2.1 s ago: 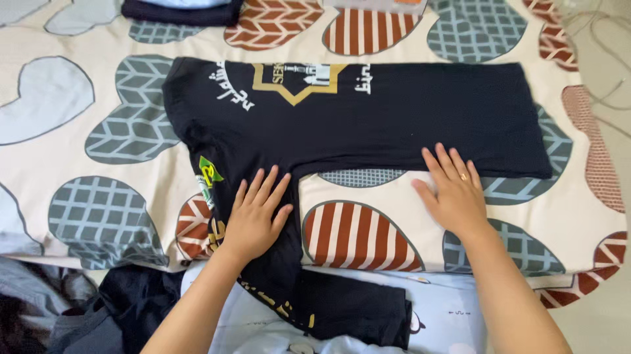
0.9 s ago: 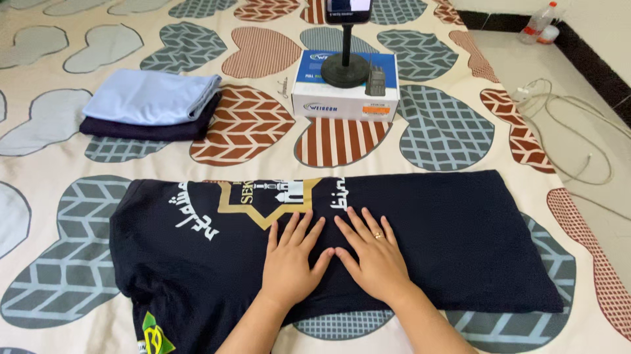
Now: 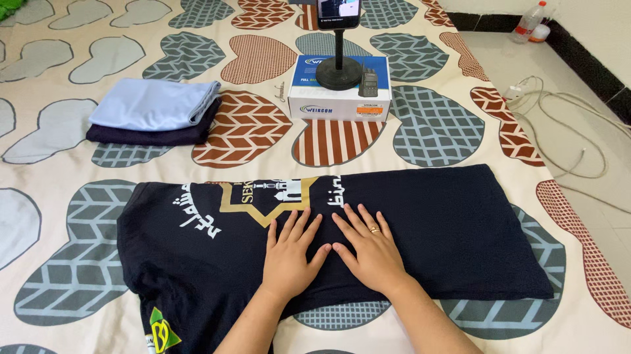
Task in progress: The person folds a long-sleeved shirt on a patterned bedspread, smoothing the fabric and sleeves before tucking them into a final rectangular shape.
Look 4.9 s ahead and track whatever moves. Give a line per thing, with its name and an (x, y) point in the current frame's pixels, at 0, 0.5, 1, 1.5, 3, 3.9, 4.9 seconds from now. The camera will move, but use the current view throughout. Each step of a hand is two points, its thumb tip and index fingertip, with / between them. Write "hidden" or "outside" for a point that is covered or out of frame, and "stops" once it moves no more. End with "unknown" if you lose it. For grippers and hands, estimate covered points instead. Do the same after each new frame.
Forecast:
right hand: (334, 245)/(335, 216) (334, 245)/(335, 216) (335, 247)/(336, 216) (345, 238)/(347, 207) (334, 245)/(338, 209) (442, 213)/(467, 185) (420, 194)/(444, 171)

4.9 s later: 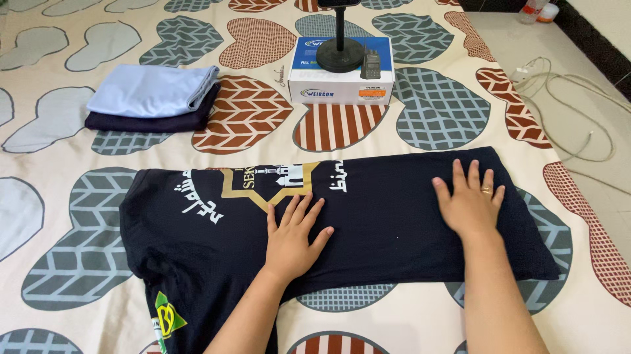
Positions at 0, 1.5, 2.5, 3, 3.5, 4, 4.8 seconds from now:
black long-sleeved printed shirt: (330, 221) (330, 221) (277, 249) (283, 270) (288, 291) (276, 331) outside
left hand: (331, 229)/(320, 200) (299, 269)/(296, 240) (204, 327)/(179, 338) outside outside outside outside
right hand: (425, 179)/(448, 156) (404, 191)/(413, 170) (275, 332)/(276, 317) outside outside outside outside

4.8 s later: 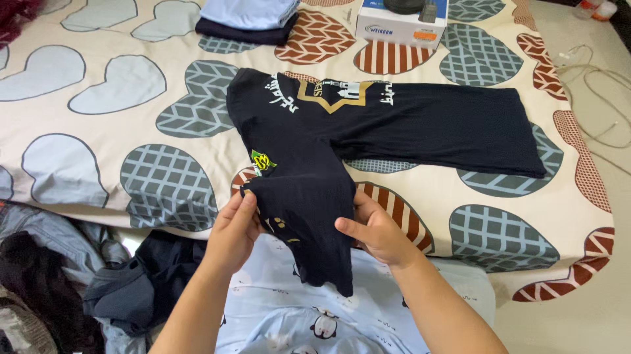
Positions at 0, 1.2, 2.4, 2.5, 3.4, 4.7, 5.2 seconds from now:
black long-sleeved printed shirt: (345, 130) (350, 127) (340, 125) (339, 126) (348, 92) (371, 106) (371, 106)
left hand: (252, 197)/(268, 190) (285, 229)/(294, 209) (320, 260)/(327, 238) (306, 252)/(311, 225) (263, 111)/(259, 109) (254, 108)/(255, 93) (325, 127)/(320, 101)
right hand: (338, 220)/(329, 190) (338, 229)/(347, 170) (377, 330)/(361, 293) (379, 332)/(365, 294) outside (476, 86)/(490, 70) (447, 132)/(473, 112)

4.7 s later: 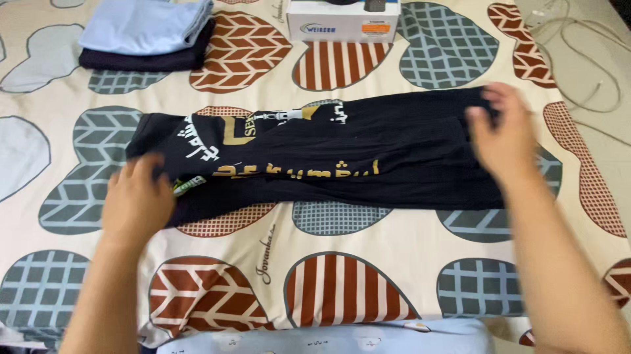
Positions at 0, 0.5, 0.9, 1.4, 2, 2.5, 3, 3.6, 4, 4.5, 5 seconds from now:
black long-sleeved printed shirt: (330, 157) (330, 157) (332, 157) (333, 160) (333, 154) (324, 154) (331, 167) stops
left hand: (175, 179)/(173, 158) (276, 190)/(264, 154) (132, 172)/(118, 173) (165, 114)/(146, 125) (149, 111)/(133, 113) (216, 175)/(199, 143) (182, 231)/(171, 213) (175, 232)/(164, 220) (276, 203)/(264, 168) (249, 165)/(224, 152) (321, 158)/(308, 129)
right hand: (465, 114)/(481, 90) (433, 171)/(462, 139) (522, 165)/(542, 170) (482, 97)/(506, 87) (503, 86)/(525, 73) (359, 163)/(360, 139) (282, 208)/(293, 203) (294, 224)/(298, 222) (343, 181)/(348, 147) (408, 122)/(428, 96) (344, 152)/(350, 125)

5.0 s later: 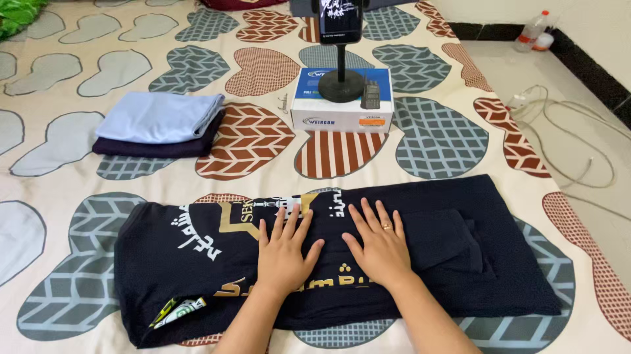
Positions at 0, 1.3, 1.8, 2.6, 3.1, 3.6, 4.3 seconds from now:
left hand: (321, 242)/(308, 210) (291, 221)/(282, 218) (293, 218)/(285, 218) (306, 251)/(301, 219) (312, 240)/(302, 205) (337, 264)/(318, 215) (335, 262)/(320, 215)
right hand: (345, 235)/(352, 206) (346, 231)/(354, 202) (342, 233)/(353, 199) (324, 254)/(318, 225) (323, 262)/(317, 225) (428, 212)/(447, 189) (337, 252)/(339, 219)

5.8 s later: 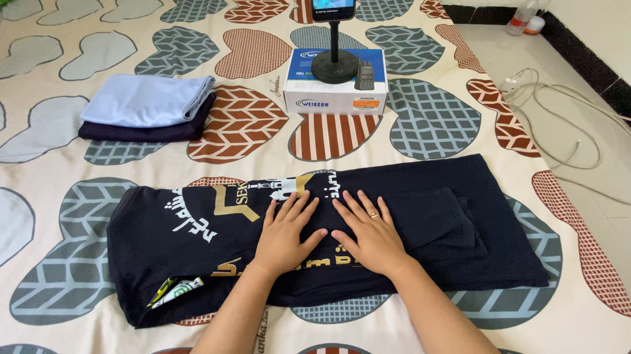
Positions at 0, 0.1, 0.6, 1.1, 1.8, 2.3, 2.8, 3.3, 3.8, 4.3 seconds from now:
black long-sleeved printed shirt: (327, 234) (327, 234) (327, 234) (327, 234) (327, 234) (324, 240) (300, 261) (337, 267) (344, 239) (345, 229)
left hand: (324, 232)/(314, 201) (324, 232)/(314, 201) (324, 234)/(314, 202) (325, 234)/(314, 200) (331, 236)/(314, 193) (137, 220)/(125, 228) (150, 200)/(133, 194) (285, 252)/(286, 222) (225, 173)/(225, 172) (221, 171)/(217, 175)
right hand: (333, 234)/(335, 202) (332, 234)/(335, 203) (332, 234)/(335, 203) (332, 234)/(334, 203) (444, 203)/(472, 183) (245, 242)/(243, 206) (158, 288)/(170, 257) (274, 273)/(291, 242) (275, 171)/(286, 158) (291, 172)/(301, 175)

